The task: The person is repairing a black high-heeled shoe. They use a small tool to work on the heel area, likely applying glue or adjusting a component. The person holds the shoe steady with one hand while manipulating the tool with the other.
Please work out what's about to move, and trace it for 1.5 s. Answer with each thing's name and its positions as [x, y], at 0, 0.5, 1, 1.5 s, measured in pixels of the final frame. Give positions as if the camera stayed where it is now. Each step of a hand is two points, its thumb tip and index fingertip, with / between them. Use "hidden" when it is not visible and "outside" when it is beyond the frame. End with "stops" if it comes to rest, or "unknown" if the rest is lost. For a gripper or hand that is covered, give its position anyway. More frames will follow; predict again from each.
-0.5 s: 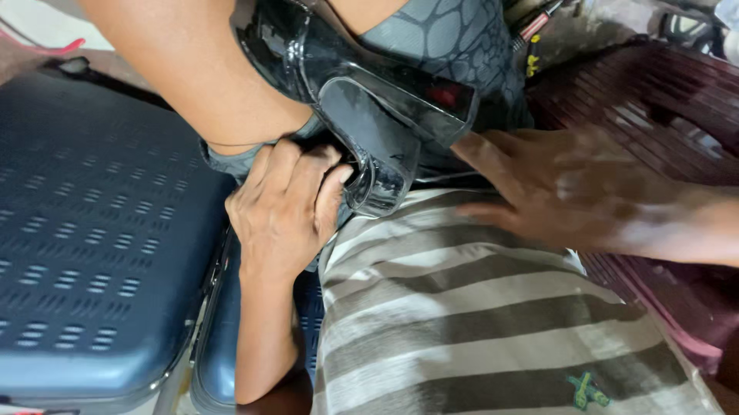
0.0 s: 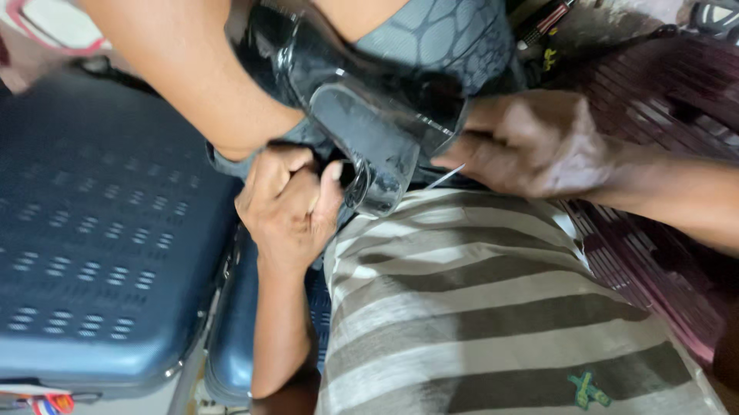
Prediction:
black high-heeled shoe: [344, 101] [344, 102] [357, 104] [356, 116]
thin metal awl: [455, 172] [557, 96] [554, 43] [536, 32]
left hand: [338, 161]/[316, 188] [344, 172]/[322, 162] [364, 171]/[315, 182] [355, 175]/[306, 189]
right hand: [460, 173]/[453, 128] [504, 127]/[525, 127] [564, 56]/[559, 105] [515, 54]/[539, 109]

